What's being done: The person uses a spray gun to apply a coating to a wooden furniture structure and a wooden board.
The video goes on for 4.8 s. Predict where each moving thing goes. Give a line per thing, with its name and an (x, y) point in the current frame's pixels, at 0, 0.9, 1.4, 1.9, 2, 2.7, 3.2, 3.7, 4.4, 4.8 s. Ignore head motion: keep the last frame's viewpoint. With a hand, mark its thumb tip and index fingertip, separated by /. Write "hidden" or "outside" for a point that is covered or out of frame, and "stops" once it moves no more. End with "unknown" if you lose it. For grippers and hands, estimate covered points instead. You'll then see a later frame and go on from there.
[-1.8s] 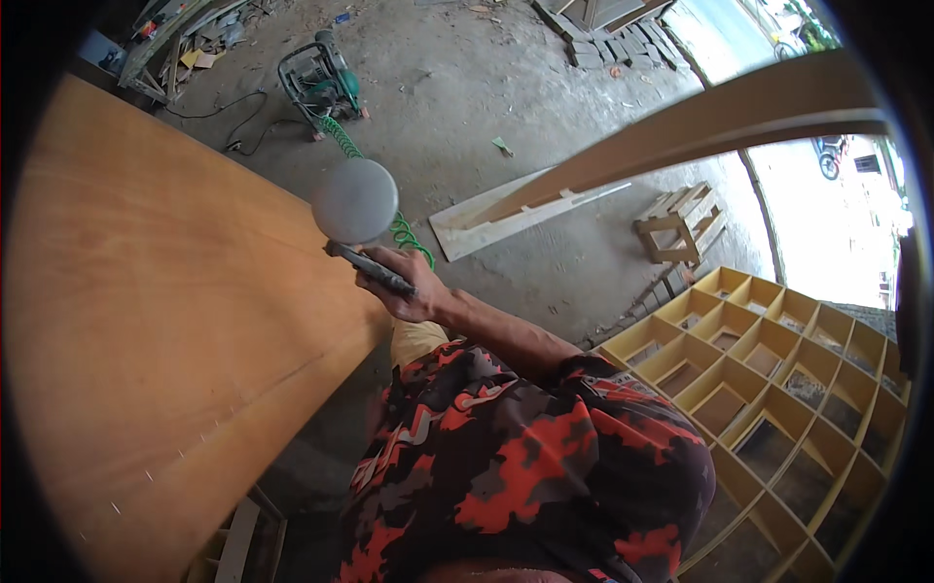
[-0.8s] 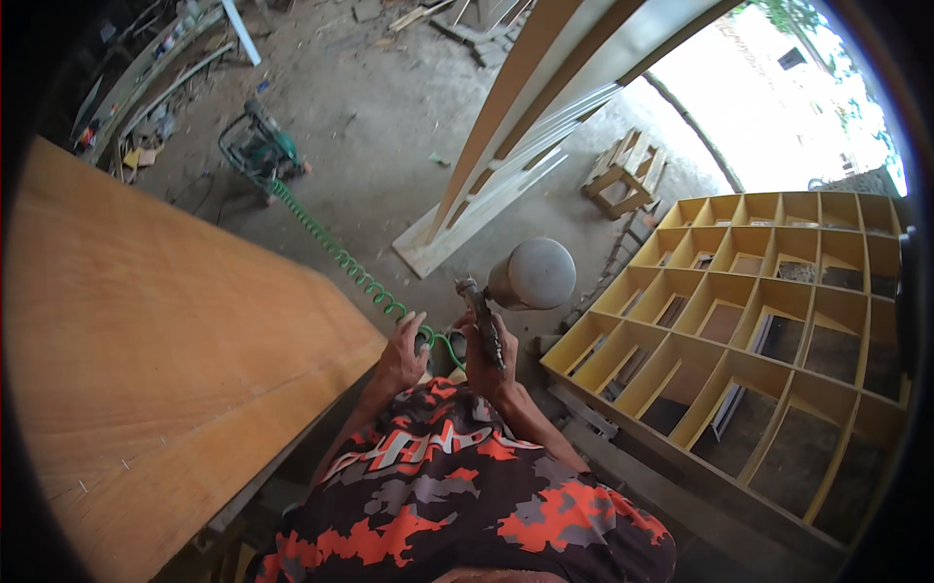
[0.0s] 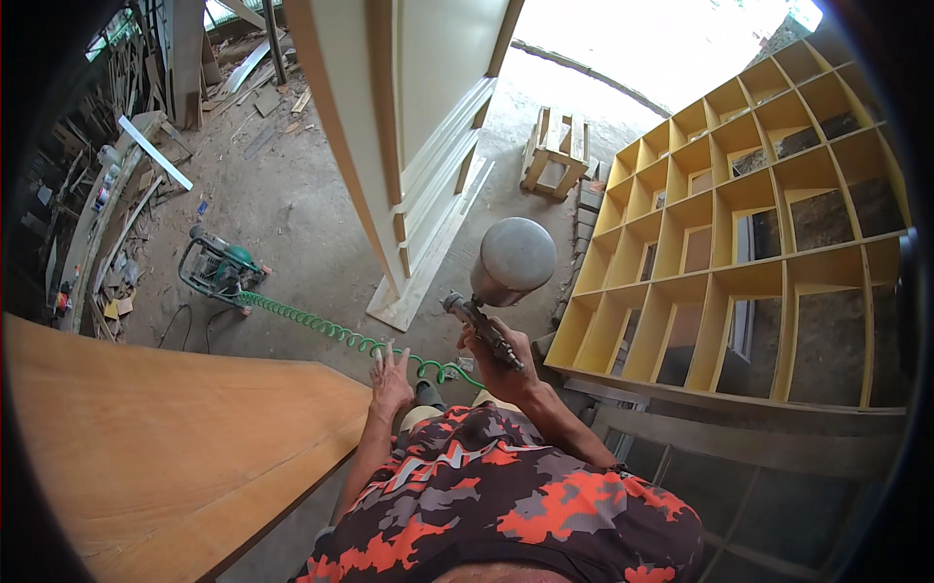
metal spray gun with cup: (496, 286) (567, 228) (575, 213) (592, 206) (594, 206) (591, 219) (580, 228) (590, 228) (516, 246) (493, 272)
green coiled air hose: (350, 338) (372, 356) (348, 332) (373, 337) (386, 351) (404, 356) (404, 363) (405, 368) (386, 352) (387, 355)
left hand: (403, 387)/(404, 350) (449, 397)/(440, 392) (455, 367)/(444, 356) (470, 378)/(459, 366) (472, 388)/(462, 376) (481, 388)/(468, 377) (477, 394)/(466, 383) (477, 401)/(471, 391) (416, 361)/(414, 354) (440, 373)/(433, 363)
right hand: (469, 339)/(468, 332) (565, 273)/(565, 263) (562, 251)/(560, 247) (581, 240)/(579, 236) (585, 239)/(583, 233) (590, 261)/(588, 257) (580, 267)/(576, 266) (581, 264)/(575, 262) (507, 267)/(502, 270) (488, 292)/(485, 294)

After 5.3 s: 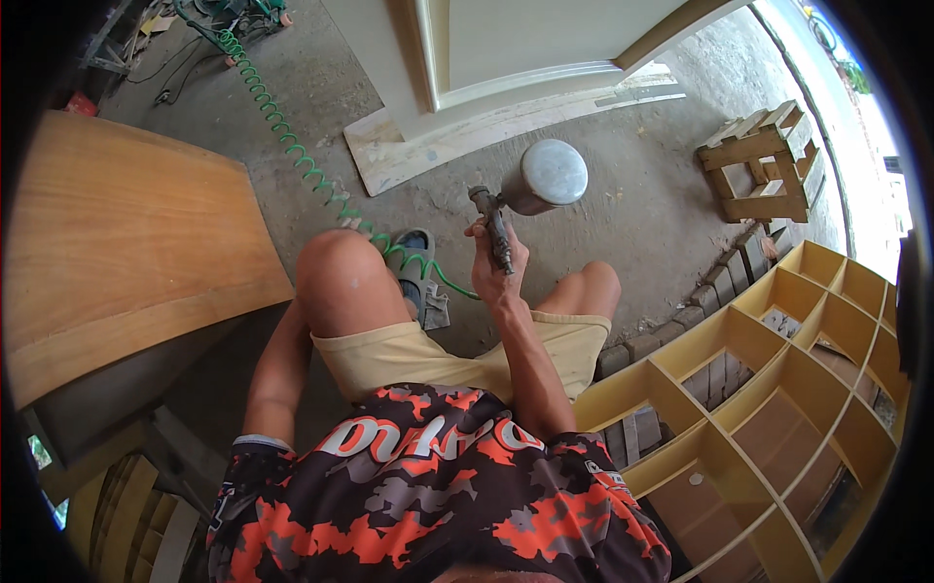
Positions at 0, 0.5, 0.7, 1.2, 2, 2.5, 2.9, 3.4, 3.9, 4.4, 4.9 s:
metal spray gun with cup: (521, 195) (514, 182) (510, 176) (473, 138) (518, 136) (463, 156) (478, 149) (509, 159) (529, 130) (568, 157) (598, 141)
green coiled air hose: (318, 178) (307, 129) (295, 140) (325, 156) (340, 130) (319, 129) (312, 123) (348, 146) (346, 136) (412, 160) (471, 168)
left hand: (365, 253)/(368, 231) (344, 208)/(337, 198) (500, 281)/(482, 260) (520, 320)/(517, 295) (481, 332)/(484, 295) (478, 333)/(484, 295) (475, 332)/(473, 330) (477, 357)/(485, 330) (494, 379)/(516, 339) (431, 327)/(464, 304) (546, 207)/(556, 212)
right hand: (480, 226)/(478, 227) (478, 216)/(477, 213) (468, 208)/(470, 207) (440, 163)/(441, 169) (481, 150)/(476, 158) (435, 185)/(435, 192) (442, 179)/(443, 181) (470, 184)/(471, 191) (490, 141)/(487, 146) (530, 162)/(525, 170) (563, 161)/(562, 166)

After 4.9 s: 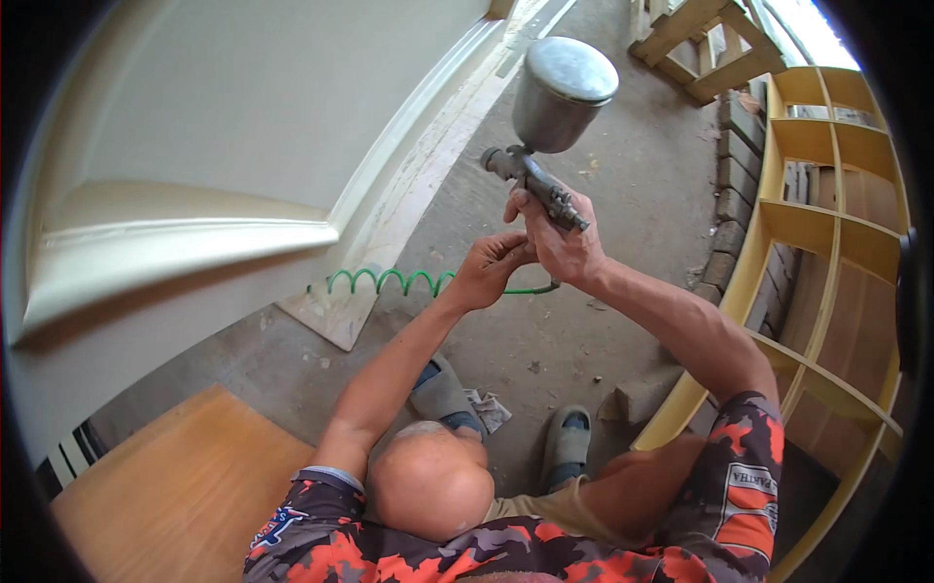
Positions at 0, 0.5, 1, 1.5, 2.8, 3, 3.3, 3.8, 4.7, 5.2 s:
metal spray gun with cup: (540, 134) (568, 135) (558, 169) (571, 180) (535, 111) (551, 115) (559, 117) (551, 112) (527, 136) (448, 215)
green coiled air hose: (416, 281) (410, 294) (434, 294) (443, 292) (450, 258) (449, 251) (473, 238) (478, 232) (463, 253) (408, 301)
left hand: (527, 248)/(541, 242) (534, 258)/(549, 260) (532, 276)/(538, 271) (540, 282)/(548, 277) (447, 197)/(451, 167) (451, 119)/(463, 92) (446, 95)/(461, 76) (460, 74)/(474, 56) (366, 209)/(380, 175) (320, 329)/(326, 293)
right hand: (517, 193)/(517, 195) (535, 200)/(528, 209) (527, 240)/(527, 235) (541, 243)/(540, 242) (506, 137)/(499, 153) (521, 143)/(516, 146) (534, 140)/(526, 152) (527, 137)/(520, 149) (508, 172)/(504, 178) (444, 267)/(449, 266)

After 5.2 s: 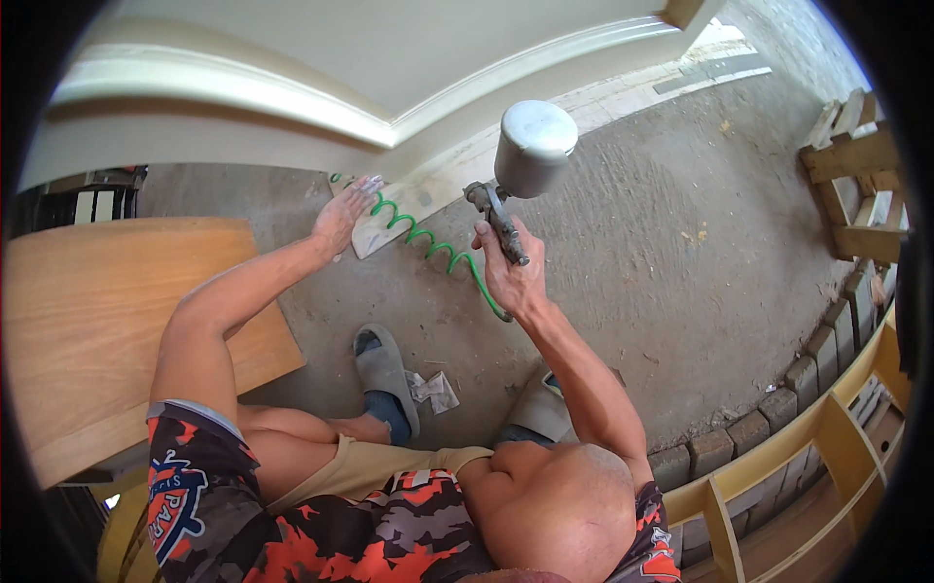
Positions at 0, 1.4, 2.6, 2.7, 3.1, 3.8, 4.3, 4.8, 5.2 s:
metal spray gun with cup: (515, 181) (497, 224) (496, 222) (496, 223) (499, 221) (507, 210) (493, 216) (481, 217) (491, 202)
green coiled air hose: (423, 238) (345, 223) (336, 216) (336, 216) (338, 215) (361, 221) (321, 249) (303, 251) (333, 216)
left hand: (350, 222)/(376, 195) (437, 211)/(453, 220) (442, 229)/(457, 227) (442, 229)/(457, 227) (444, 228)/(458, 225) (437, 271)/(438, 248) (410, 305)/(399, 305) (432, 217)/(447, 222) (438, 201)/(455, 202)
right hand: (479, 227)/(487, 232) (463, 277)/(474, 284) (463, 278)/(479, 280) (463, 278)/(479, 280) (466, 276)/(478, 280) (468, 261)/(474, 267) (459, 265)/(463, 276) (449, 262)/(452, 270) (457, 239)/(450, 245)

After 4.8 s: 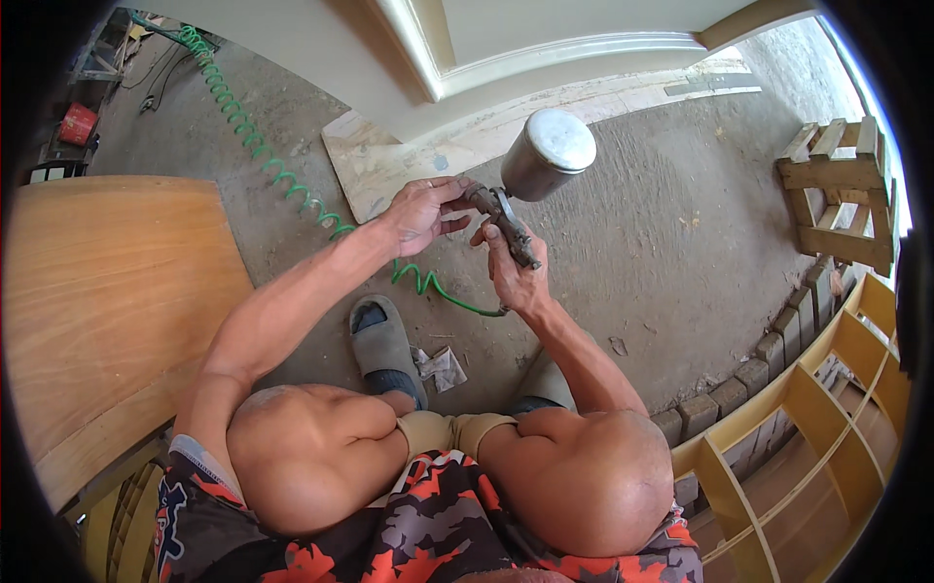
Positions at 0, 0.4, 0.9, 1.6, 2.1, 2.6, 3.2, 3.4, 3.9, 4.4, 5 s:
metal spray gun with cup: (521, 184) (530, 170) (529, 163) (482, 167) (576, 137) (651, 135) (712, 127) (726, 120) (751, 122) (710, 125) (636, 137)
green coiled air hose: (314, 207) (354, 169) (325, 190) (266, 229) (283, 237) (369, 276) (430, 263) (444, 256) (475, 242) (419, 261) (354, 277)
left hand: (464, 180)/(477, 187) (469, 165)/(486, 167) (367, 237)/(360, 217) (327, 285)/(311, 280) (363, 311)/(334, 296) (375, 310)/(374, 274) (431, 300)/(410, 282) (440, 298)/(420, 286) (460, 287)/(446, 278) (418, 301)/(399, 291) (352, 315)/(337, 303)
right hand: (486, 226)/(482, 236) (495, 204)/(479, 210) (494, 190)/(484, 197) (452, 197)/(446, 219) (545, 148)/(537, 174) (624, 139)/(612, 160) (691, 120)/(675, 136) (705, 112)/(693, 126) (732, 108)/(718, 114) (688, 118)/(675, 133) (607, 140)/(594, 163)

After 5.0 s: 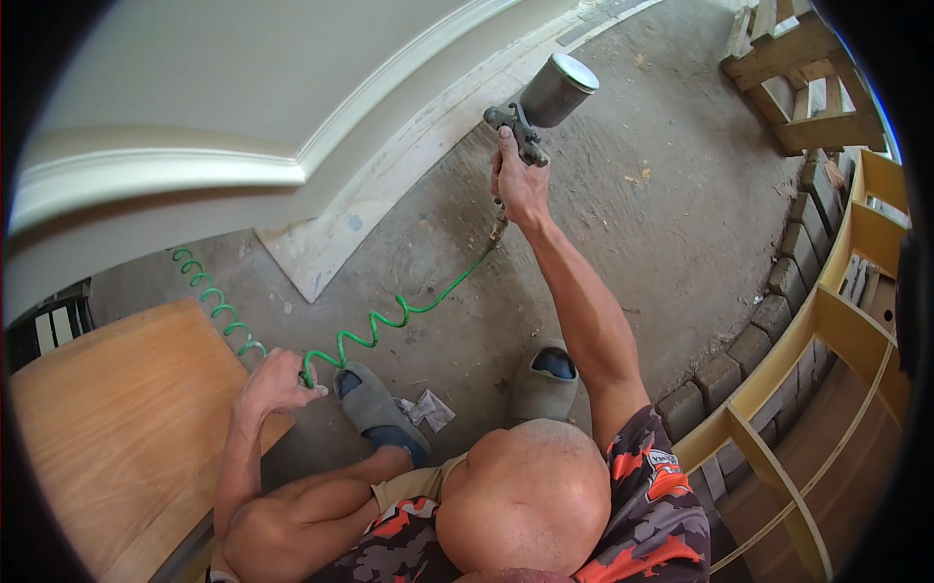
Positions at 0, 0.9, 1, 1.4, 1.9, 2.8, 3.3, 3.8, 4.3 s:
metal spray gun with cup: (534, 111) (407, 211) (395, 219) (376, 254) (384, 254) (421, 193) (515, 122) (593, 65) (656, 31)
green coiled air hose: (314, 359) (226, 366) (227, 367) (247, 304) (243, 315) (242, 339) (302, 353) (339, 331) (360, 309)
left hand: (322, 394)/(308, 385) (280, 410)/(265, 404) (282, 410)/(272, 402) (316, 284)/(323, 288) (347, 257)/(348, 282) (293, 349)/(281, 354) (301, 360)/(289, 362) (322, 363)/(309, 351) (333, 364)/(324, 341)
right hand: (503, 130)/(500, 160) (382, 249)/(396, 279) (375, 259)/(385, 285) (361, 301)/(366, 312) (366, 303)/(369, 313) (396, 229)/(404, 257) (488, 142)/(485, 174) (568, 72)/(559, 97) (632, 26)/(624, 43)

